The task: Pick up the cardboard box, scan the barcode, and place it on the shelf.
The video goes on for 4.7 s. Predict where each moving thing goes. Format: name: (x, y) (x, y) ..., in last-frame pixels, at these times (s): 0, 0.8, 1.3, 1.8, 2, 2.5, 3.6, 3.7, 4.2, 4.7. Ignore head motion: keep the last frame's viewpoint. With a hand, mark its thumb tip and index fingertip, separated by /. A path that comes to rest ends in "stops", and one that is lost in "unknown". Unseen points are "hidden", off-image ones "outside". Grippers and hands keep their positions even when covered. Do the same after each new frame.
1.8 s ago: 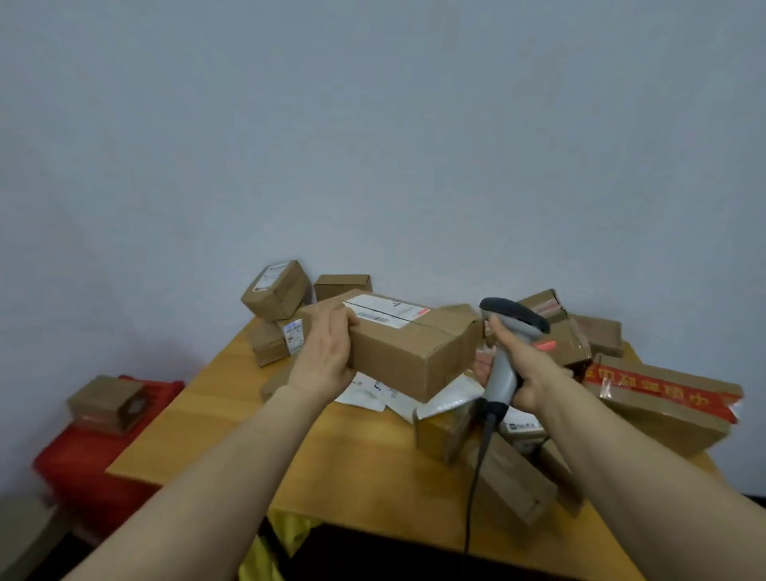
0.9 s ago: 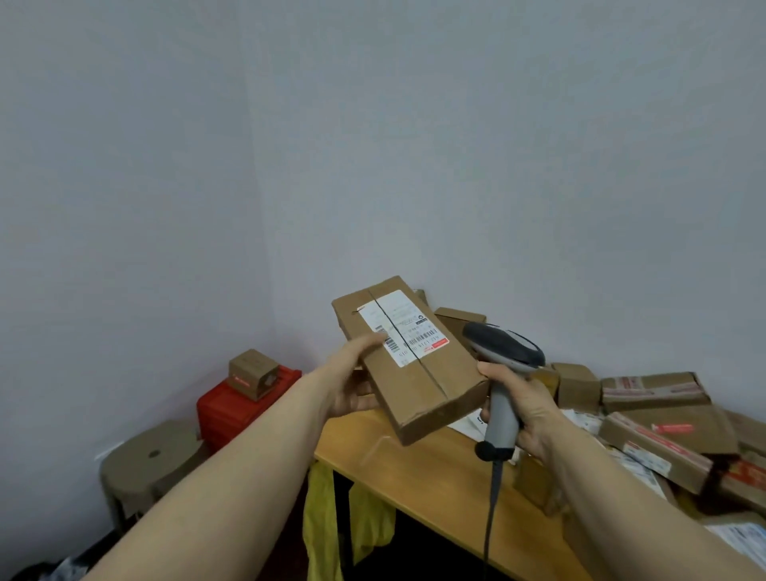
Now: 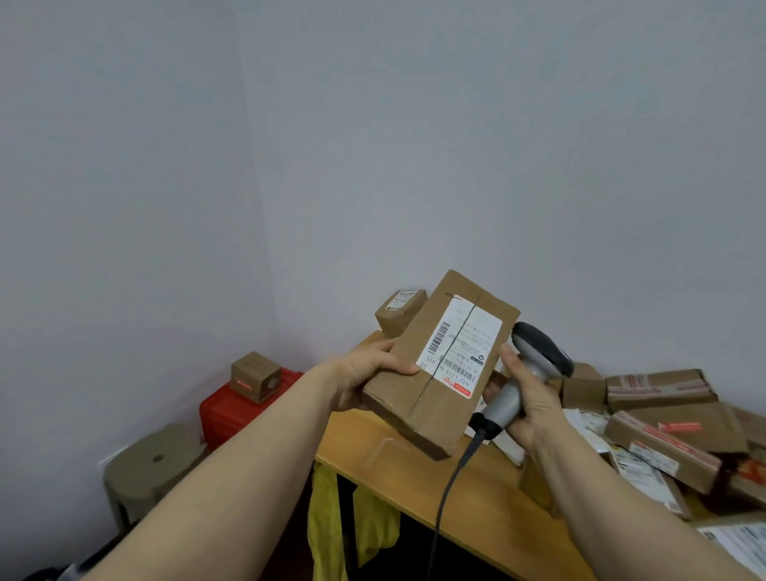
grey and black barcode scanner: (527, 371) (516, 376) (477, 373) (469, 365) (465, 365) (456, 363) (110, 516) outside hidden hidden
long flat cardboard box with red-cornered label: (443, 362) (407, 345) (368, 351) (357, 352) (355, 352) (347, 352) outside outside hidden hidden
left hand: (424, 373)/(426, 354) (389, 362)/(361, 351) (355, 366)/(331, 353) (345, 363)/(325, 352) (344, 362)/(321, 352) (337, 363)/(317, 352) outside outside unknown
right hand: (492, 350)/(498, 355) (485, 369)/(490, 378) (444, 389)/(459, 392) (440, 380)/(453, 381) (437, 382)/(449, 384) (427, 378)/(441, 380) outside/(59, 556) outside unknown

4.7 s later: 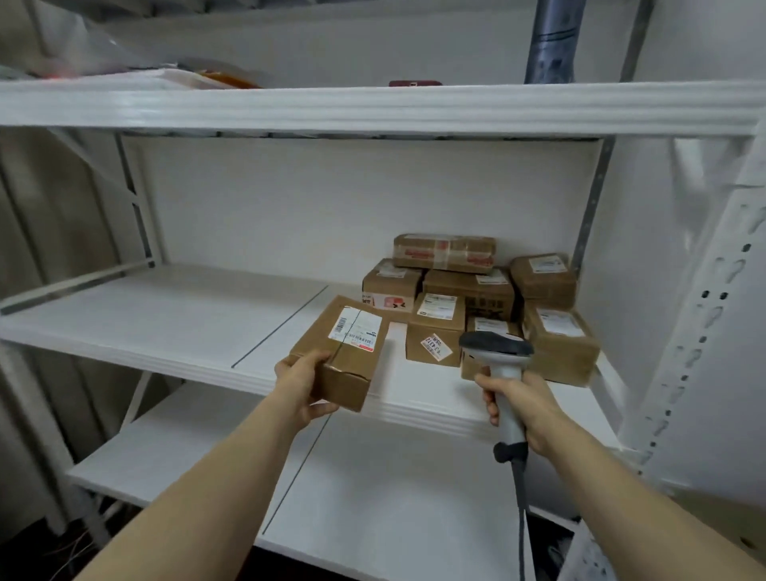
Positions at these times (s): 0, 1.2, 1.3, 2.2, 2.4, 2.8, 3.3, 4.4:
grey and black barcode scanner: (503, 377) (463, 362) (472, 370) hidden hidden hidden hidden hidden
long flat cardboard box with red-cornered label: (342, 350) (374, 325) (371, 322) hidden hidden hidden hidden hidden
left hand: (332, 356)/(307, 359) (372, 332)/(368, 309) (388, 331)/(391, 313) unknown
right hand: (474, 381)/(477, 382) (442, 364)/(444, 366) (451, 375)/(455, 375) unknown

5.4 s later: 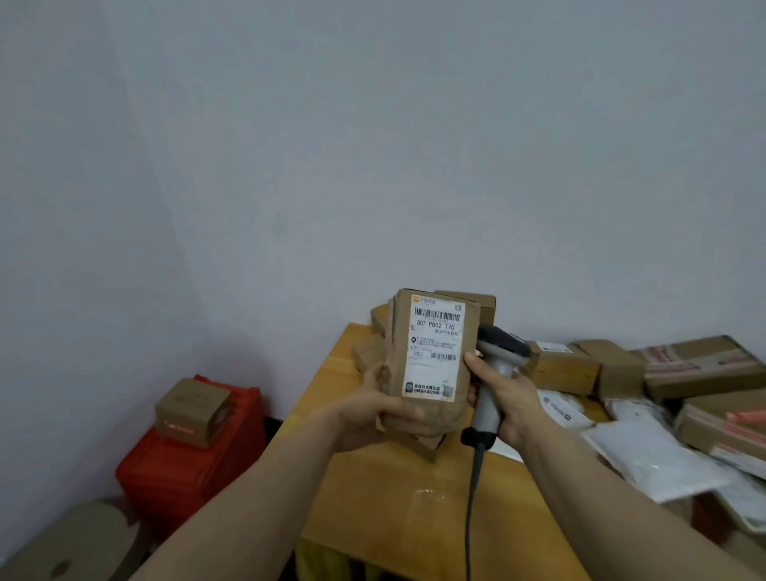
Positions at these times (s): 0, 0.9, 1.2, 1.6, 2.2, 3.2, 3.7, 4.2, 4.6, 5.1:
grey and black barcode scanner: (496, 374) (544, 393) (547, 385) (530, 380) (515, 374) outside hidden hidden hidden hidden
taped worn cardboard box with white label: (430, 359) (388, 385) (368, 378) (351, 370) (332, 372) outside hidden hidden hidden hidden
left hand: (426, 421)/(406, 366) (408, 404)/(356, 378) (392, 398)/(338, 375) (371, 390)/(322, 371) (356, 389)/(306, 372) outside unknown
right hand: (462, 355)/(466, 362) (501, 413)/(516, 412) (501, 408)/(523, 411) (486, 410)/(503, 410) (470, 402)/(484, 404) outside unknown

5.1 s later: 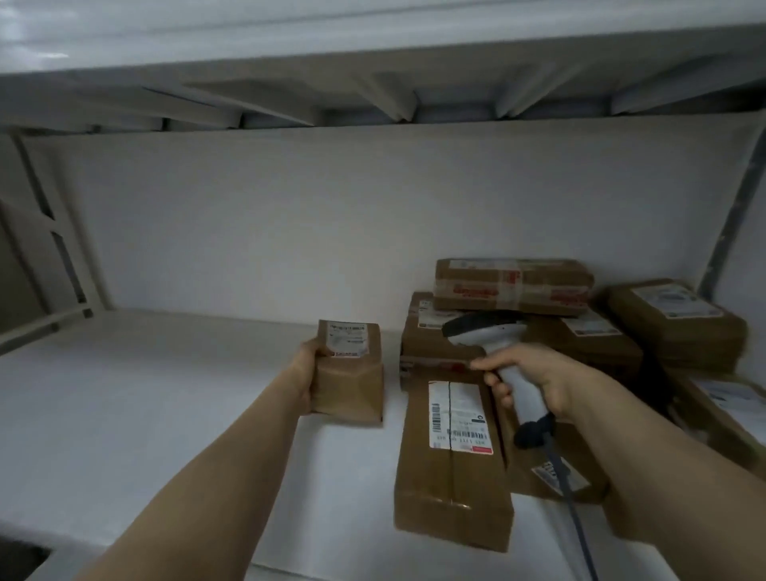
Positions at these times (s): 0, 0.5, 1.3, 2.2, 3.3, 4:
grey and black barcode scanner: (505, 358) (476, 343) (515, 381) hidden hidden hidden
taped worn cardboard box with white label: (348, 370) (362, 357) (360, 317) hidden hidden hidden
left hand: (333, 344)/(349, 361) (368, 376)/(355, 330) (405, 335)/(396, 296) unknown
right hand: (467, 371)/(471, 372) (443, 353)/(447, 360) (477, 387)/(487, 394) unknown

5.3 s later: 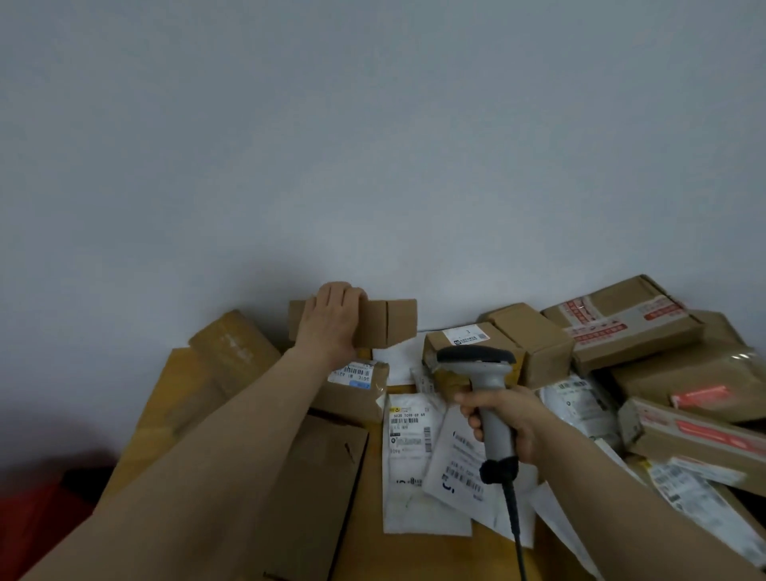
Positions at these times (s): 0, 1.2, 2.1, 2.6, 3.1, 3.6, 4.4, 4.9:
grey and black barcode scanner: (486, 393) (395, 542) outside outside hidden hidden hidden hidden
cardboard mailer box with 060 label: (356, 323) (299, 571) outside hidden hidden hidden hidden hidden
left hand: (355, 342)/(361, 296) outside/(212, 552) outside unknown
right hand: (451, 410)/(464, 409) (352, 578)/(370, 547) outside unknown

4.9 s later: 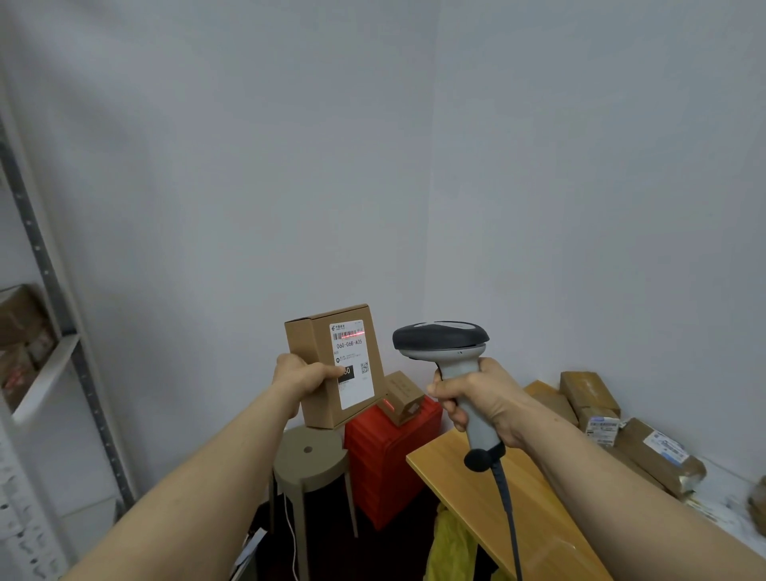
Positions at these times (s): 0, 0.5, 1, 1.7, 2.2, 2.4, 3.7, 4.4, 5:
grey and black barcode scanner: (457, 371) (445, 379) (375, 414) outside outside outside outside outside outside
cardboard mailer box with 060 label: (336, 365) (322, 378) (235, 440) outside outside outside outside outside hidden
left hand: (342, 370)/(328, 362) (328, 384)/(313, 373) (227, 443)/(209, 445) outside outside outside outside outside outside/(355, 550)
right hand: (425, 393)/(436, 393) (412, 402)/(425, 402) (339, 439)/(343, 427) outside outside outside outside outside outside

